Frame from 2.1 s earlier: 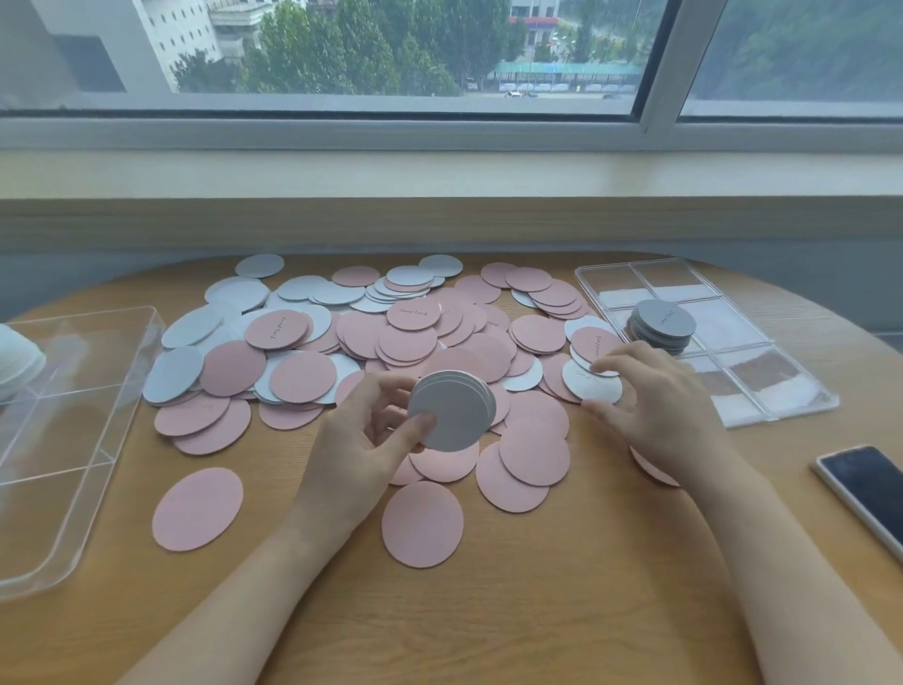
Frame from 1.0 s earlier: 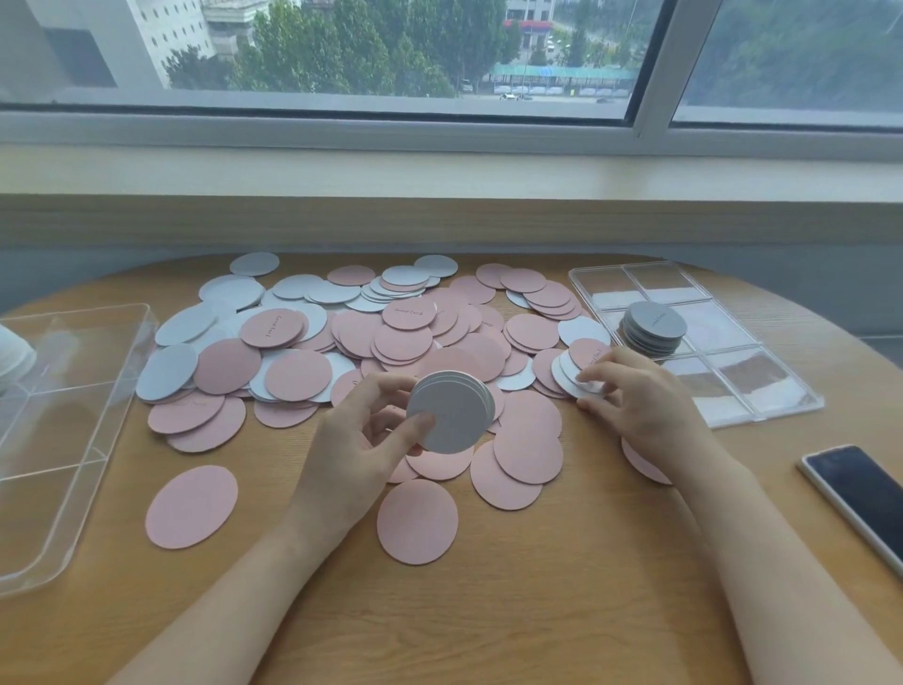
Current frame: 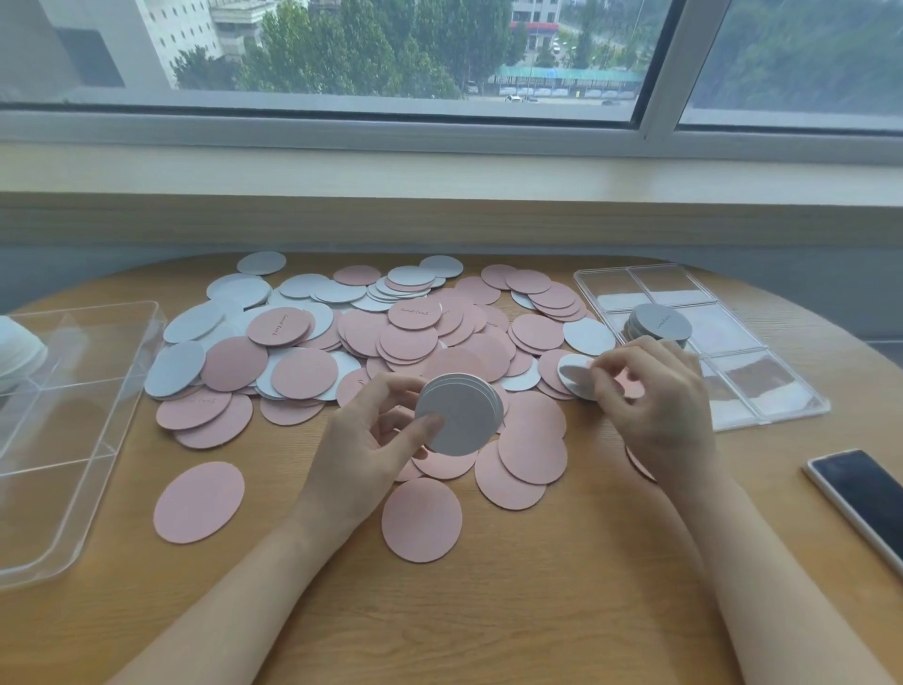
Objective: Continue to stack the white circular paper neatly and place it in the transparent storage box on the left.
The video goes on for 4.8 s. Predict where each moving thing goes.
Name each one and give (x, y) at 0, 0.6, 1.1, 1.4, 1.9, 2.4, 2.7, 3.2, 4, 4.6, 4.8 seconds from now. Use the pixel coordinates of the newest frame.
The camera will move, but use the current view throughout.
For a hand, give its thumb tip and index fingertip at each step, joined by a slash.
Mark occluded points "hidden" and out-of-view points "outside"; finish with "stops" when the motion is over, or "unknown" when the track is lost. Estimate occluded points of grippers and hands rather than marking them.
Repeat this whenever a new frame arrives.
white paper disc: (578, 377) (494, 411) hidden hidden hidden hidden hidden hidden hidden hidden hidden
white paper disc: (573, 366) (573, 366) (576, 379) (575, 377) (582, 378) (498, 408) hidden hidden hidden hidden hidden
white paper disc: (523, 377) (523, 377) (523, 377) (523, 377) (523, 377) (522, 379) (520, 380) (519, 382) (524, 368) (460, 382) hidden
left hand: (436, 420)/(430, 395) (447, 423)/(432, 402) (446, 420)/(428, 393) (443, 420)/(425, 394) (440, 422)/(429, 394) (442, 424)/(438, 397) (434, 414)/(432, 377) (429, 407)/(422, 378) (430, 410)/(423, 382) (433, 417)/(416, 389) (430, 412)/(410, 385)
right hand: (605, 370)/(602, 376) (515, 408)/(511, 403) (558, 401)/(565, 374) (567, 398)/(571, 379) (598, 365)/(593, 360) (514, 407)/(509, 384) (517, 396)/(505, 374) (544, 391)/(534, 385) (560, 356)/(557, 361) (502, 381)/(489, 386) (570, 352)/(567, 338)

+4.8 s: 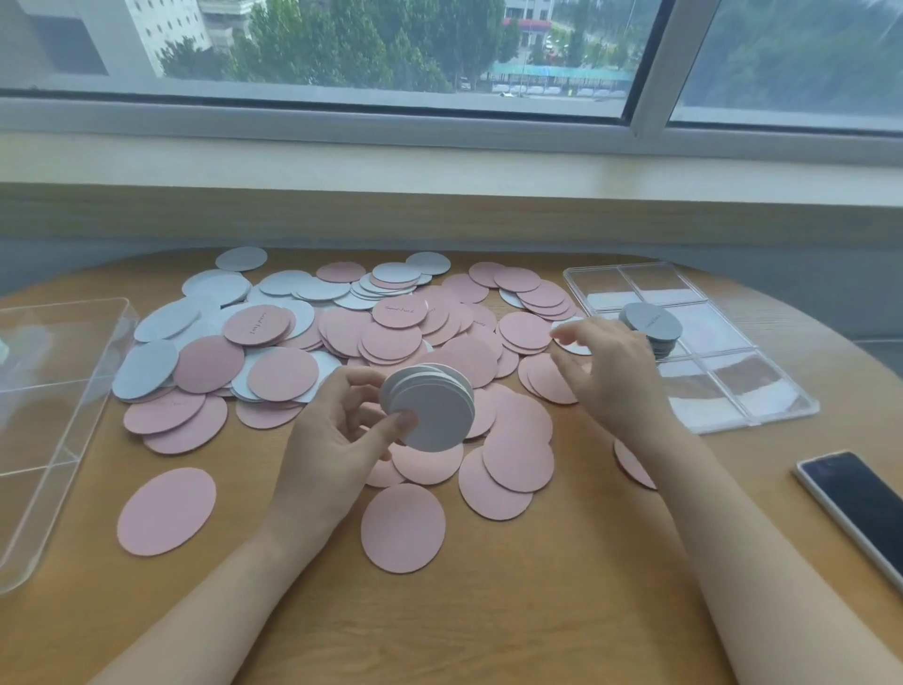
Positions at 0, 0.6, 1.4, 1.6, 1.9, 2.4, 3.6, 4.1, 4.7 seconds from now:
stack of white paper discs: (429, 408) (427, 407) (407, 385) (385, 380) (307, 366) (159, 361) (195, 374) (192, 372) (235, 378)
white paper disc: (573, 336) (573, 334) (456, 360) (387, 351) hidden hidden hidden hidden hidden
pink paper disc: (282, 374) (282, 374) (282, 374) (282, 374) (279, 375) (274, 375) (331, 392) (328, 396) (324, 401)
white paper disc: (323, 369) (323, 369) (323, 369) (323, 369) (323, 369) (323, 369) (323, 369) (300, 382) (261, 339)
left hand: (412, 416)/(390, 387) (413, 414)/(389, 386) (395, 393)/(367, 360) (363, 379)/(343, 343) (288, 367)/(266, 339) (145, 368)/(133, 349) (180, 379)/(169, 361) (175, 378)/(166, 358) (220, 383)/(205, 359)
right hand: (558, 352)/(555, 338) (569, 342)/(574, 338) (493, 338)/(472, 343) (442, 338)/(415, 344) (324, 361)/(309, 335) (255, 372)/(242, 359) (301, 399)/(308, 362) (291, 370)/(298, 361) (271, 321)/(248, 329)

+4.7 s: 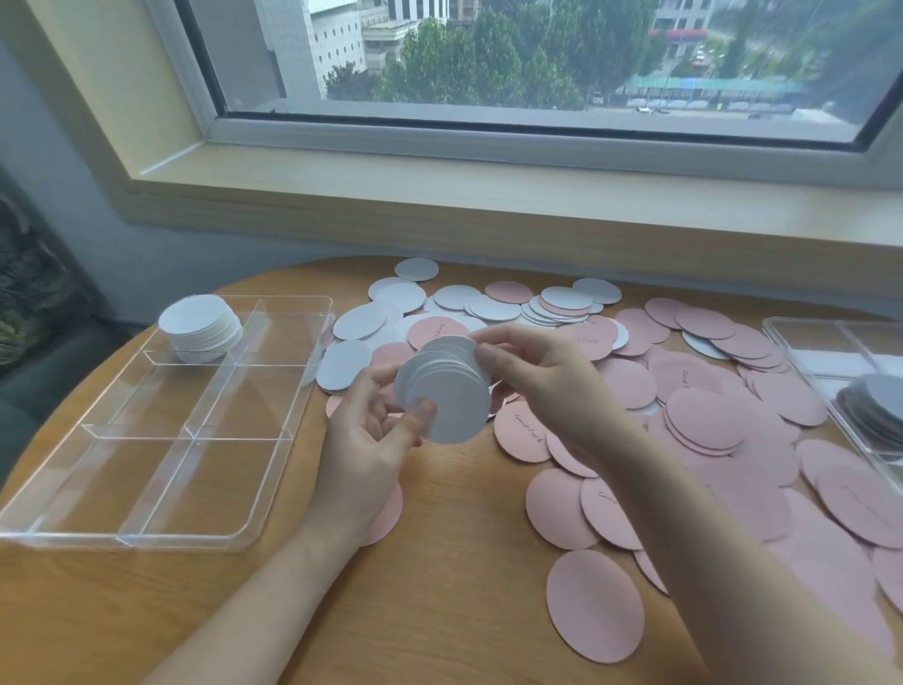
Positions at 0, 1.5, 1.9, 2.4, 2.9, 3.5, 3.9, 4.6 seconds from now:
stack of white paper discs: (443, 395) (429, 382) (414, 377) (401, 372) (408, 376) (410, 377) (434, 393) (410, 381)
white paper disc: hidden (483, 402) (483, 402) (481, 400) (481, 405) (495, 404) (483, 373) hidden
left hand: (432, 399)/(417, 372) (415, 385)/(396, 361) (403, 380)/(379, 358) (392, 373)/(358, 343) (394, 377)/(366, 347) (398, 377)/(369, 348) (428, 396)/(399, 363) (403, 385)/(372, 363)
right hand: (483, 345)/(461, 350) (477, 345)/(460, 340) (475, 363)/(459, 354) (487, 416)/(465, 384) (487, 404)/(471, 392) (483, 425)/(484, 394) (493, 343)/(481, 352) (461, 387)/(443, 373)

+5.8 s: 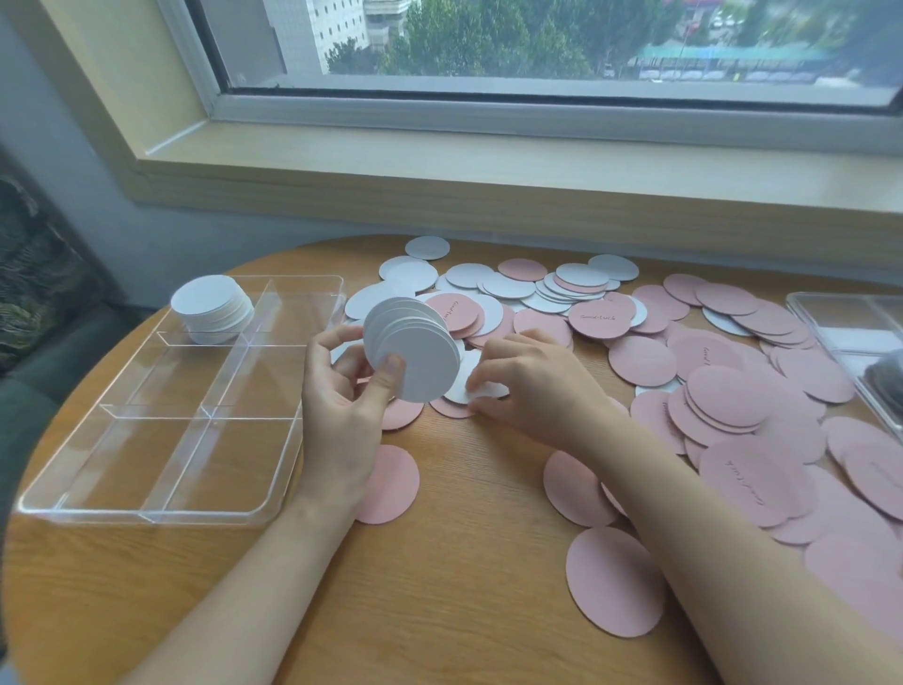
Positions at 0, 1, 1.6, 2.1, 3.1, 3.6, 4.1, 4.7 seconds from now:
stack of white paper discs: (412, 350) (413, 350) (412, 349) (445, 369) (377, 340) (377, 341) (382, 341) (447, 369)
white paper disc: (480, 376) (488, 375) (479, 356) (450, 336) hidden hidden hidden hidden
white paper disc: hidden hidden hidden hidden (437, 357) (443, 358) (455, 347) (447, 339)
left hand: (397, 355)/(370, 333) (403, 353)/(380, 324) (403, 351)/(378, 327) (437, 371)/(410, 351) (363, 347)/(334, 325) (364, 348)/(336, 326) (371, 345)/(342, 327) (432, 372)/(411, 351)
right hand: (476, 401)/(478, 394) (503, 390)/(484, 375) (495, 361)/(494, 366) (491, 332)/(470, 337) (454, 357)/(467, 369) (453, 364)/(451, 350) (469, 331)/(479, 346) (473, 341)/(461, 344)

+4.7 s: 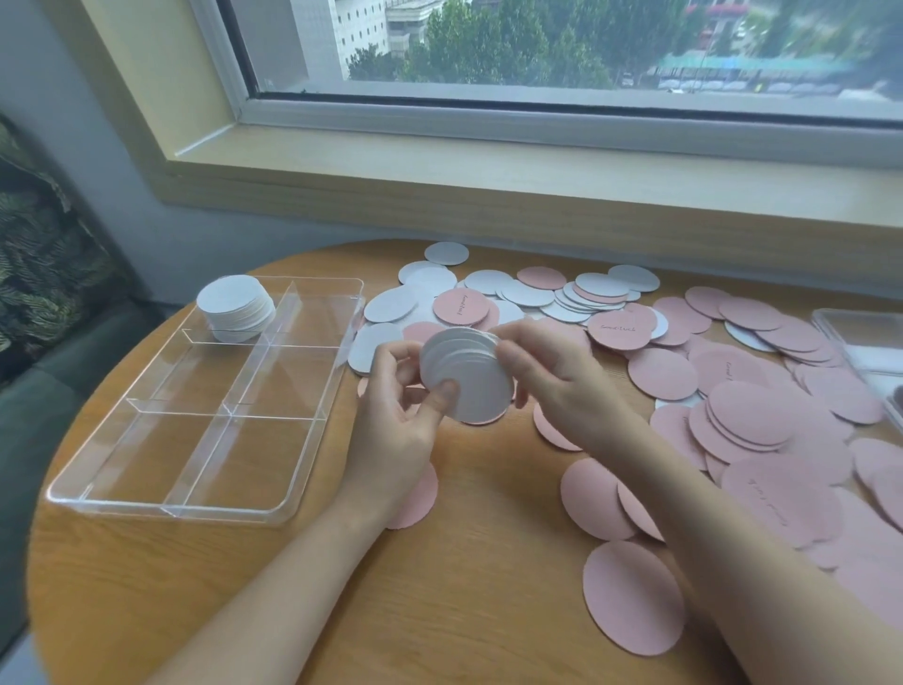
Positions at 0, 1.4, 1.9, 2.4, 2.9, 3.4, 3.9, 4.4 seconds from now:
stack of white paper discs: (467, 376) (470, 340) (490, 334) (478, 326) (432, 311) (439, 311) (458, 315) (451, 314)
white paper disc: hidden (580, 301) (560, 287) (492, 298) hidden hidden hidden hidden
white paper disc: hidden hidden hidden hidden (515, 289) (510, 287) (510, 292) (458, 287)
left hand: (452, 378)/(432, 356) (459, 348)/(456, 325) (479, 346)/(471, 321) (462, 339)/(456, 311) (422, 319)/(412, 298) (431, 320)/(419, 297) (449, 327)/(435, 302) (442, 329)/(423, 306)
right hand: (494, 349)/(482, 352) (573, 316)/(566, 313) (587, 270)/(584, 277) (514, 296)/(500, 293) (513, 307)/(499, 278) (518, 290)/(507, 284) (518, 253)/(496, 248) (496, 280)/(483, 281)

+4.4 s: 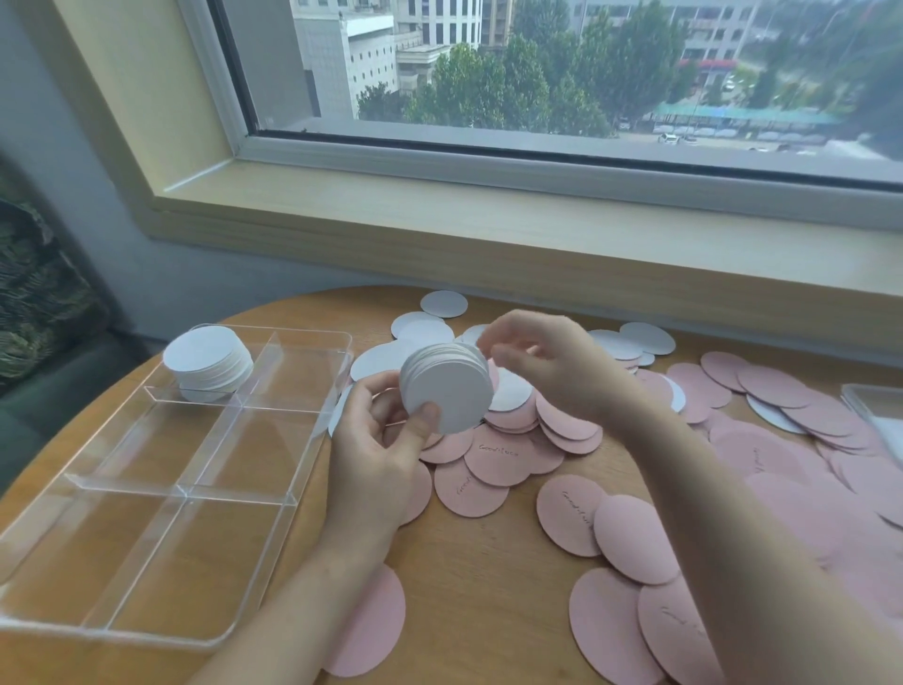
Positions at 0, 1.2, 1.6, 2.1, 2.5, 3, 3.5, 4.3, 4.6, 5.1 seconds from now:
stack of white paper discs: (446, 388) (442, 387) (449, 390) (450, 390) (451, 390) (460, 394) stops
white paper disc: (511, 390) (504, 366) (463, 357) hidden hidden hidden hidden hidden hidden hidden
white paper disc: hidden hidden hidden (524, 370) (524, 374) (477, 350) (456, 356) hidden hidden hidden
white paper disc: hidden hidden hidden hidden hidden (533, 383) (533, 383) (498, 344) (460, 340) hidden
left hand: (435, 407)/(414, 378) (431, 401)/(408, 371) (435, 401)/(413, 373) (439, 403)/(416, 373) (441, 403)/(419, 371) (447, 402)/(430, 364) (450, 407)/(431, 364) (452, 405)/(430, 364) (437, 398)/(425, 363) (451, 402)/(412, 335)
right hand: (498, 349)/(483, 348) (519, 333)/(513, 346) (485, 341)/(470, 349) (515, 385)/(515, 366) (524, 358)/(522, 367) (506, 328)/(489, 331) (516, 347)/(499, 357) (525, 316)/(511, 325) (486, 353)/(469, 334) (474, 411)/(446, 338)

